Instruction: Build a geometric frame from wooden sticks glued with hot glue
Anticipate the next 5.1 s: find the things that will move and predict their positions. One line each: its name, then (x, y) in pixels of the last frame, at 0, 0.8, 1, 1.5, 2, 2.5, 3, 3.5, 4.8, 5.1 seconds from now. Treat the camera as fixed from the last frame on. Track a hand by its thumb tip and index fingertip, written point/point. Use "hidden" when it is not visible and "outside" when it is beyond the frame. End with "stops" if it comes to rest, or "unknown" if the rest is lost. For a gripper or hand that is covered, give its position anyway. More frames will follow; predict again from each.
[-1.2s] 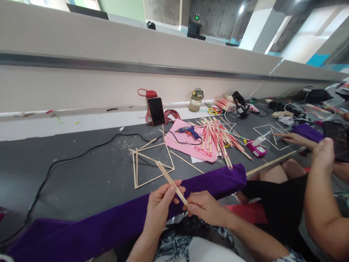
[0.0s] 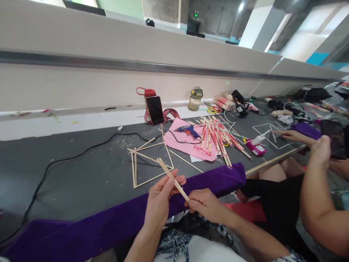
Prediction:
pair of wooden chopsticks: (174, 180) (177, 180) (176, 180) (176, 180) (177, 180) (185, 180) (187, 176) (188, 175) (185, 174) (184, 173)
left hand: (175, 177)/(177, 171) (179, 178)/(180, 173) (178, 178)/(180, 173) (178, 178)/(180, 174) (178, 178)/(180, 174) (182, 168)/(185, 164) (183, 162)/(186, 162) stops
right hand: (187, 202)/(189, 211) (188, 203)/(190, 214) (187, 204)/(190, 214) (188, 203)/(191, 214) (188, 205)/(191, 215) (194, 198)/(192, 207) (197, 190)/(193, 199) (197, 192)/(191, 197) (194, 197)/(190, 199) (193, 198)/(189, 200)

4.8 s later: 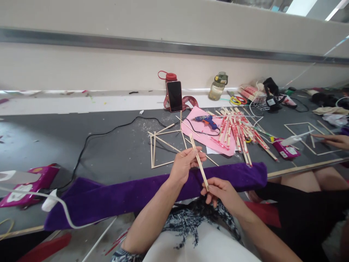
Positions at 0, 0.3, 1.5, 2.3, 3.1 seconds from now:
pair of wooden chopsticks: (200, 163) (199, 162) (191, 162) (191, 164) (198, 172)
single wooden stick: (204, 154) (204, 154) (204, 154) (200, 152) (211, 147)
left hand: (199, 149)/(201, 149) (199, 150)/(201, 150) (196, 148)/(198, 150) (193, 149)/(196, 151) (203, 158)/(207, 162)
right hand: (206, 186)/(202, 187) (206, 187)/(201, 188) (224, 164)/(219, 161) (217, 165)/(214, 164) (226, 160)/(227, 160)

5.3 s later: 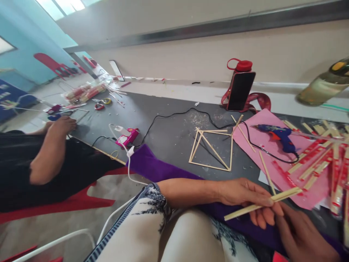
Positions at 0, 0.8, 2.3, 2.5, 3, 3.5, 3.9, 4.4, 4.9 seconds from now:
pair of wooden chopsticks: (263, 204) (273, 214) (252, 183) (250, 183) (260, 175) (264, 182) (265, 190) (269, 188) (262, 190)
single wooden stick: (266, 172) hidden (273, 184) stops
left hand: (273, 209)/(283, 221) (282, 218)/(302, 235) (271, 173)/(275, 180) (270, 172)/(275, 178) (266, 176)/(273, 177) (270, 178)/(274, 178) (273, 179)/(274, 179) (274, 193)/(276, 195) (271, 184)/(274, 187)

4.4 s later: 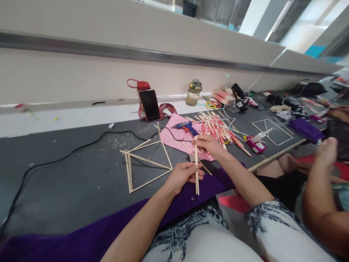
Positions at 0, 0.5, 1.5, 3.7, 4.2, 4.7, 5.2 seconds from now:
pair of wooden chopsticks: (196, 166) (194, 170) (198, 173) hidden (205, 158) (201, 164) (204, 168)
left hand: (200, 166)/(202, 167) (196, 163)/(199, 163) (201, 165)/(201, 166) (122, 163)/(125, 164) (113, 162)/(117, 163) (164, 178)/(167, 178) (97, 167)/(104, 164)

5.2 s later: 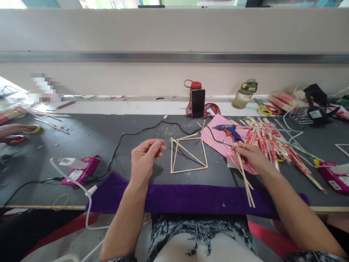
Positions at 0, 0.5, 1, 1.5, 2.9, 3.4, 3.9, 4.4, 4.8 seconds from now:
pair of wooden chopsticks: (244, 175) (237, 178) (236, 175) (237, 175) (234, 164) stops
left hand: (160, 142)/(163, 142) (172, 153)/(173, 152) (171, 151)/(173, 152) (170, 156)/(172, 156) (172, 157)/(173, 157) (172, 157)/(173, 156) (171, 156)/(173, 155) (170, 146)/(173, 146) (173, 142)/(176, 139)
right hand: (234, 148)/(232, 150) (223, 153)/(226, 158) (224, 152)/(227, 157) (230, 147)/(230, 146) (204, 164)/(204, 166) stops

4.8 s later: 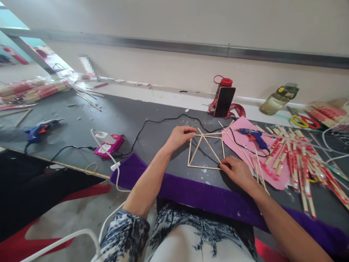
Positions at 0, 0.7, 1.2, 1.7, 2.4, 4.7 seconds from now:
pair of wooden chopsticks: (259, 169) (259, 169) (259, 169) (259, 169) (259, 169) (259, 208)
left hand: (195, 135)/(197, 133) (201, 137)/(205, 134) (204, 136)/(207, 134) (209, 136)/(212, 134) (199, 133)/(204, 130) outside
right hand: (221, 165)/(221, 167) (223, 165)/(223, 167) (223, 165)/(223, 167) (223, 164)/(223, 166) (224, 164)/(223, 165) (268, 217)/(268, 206)

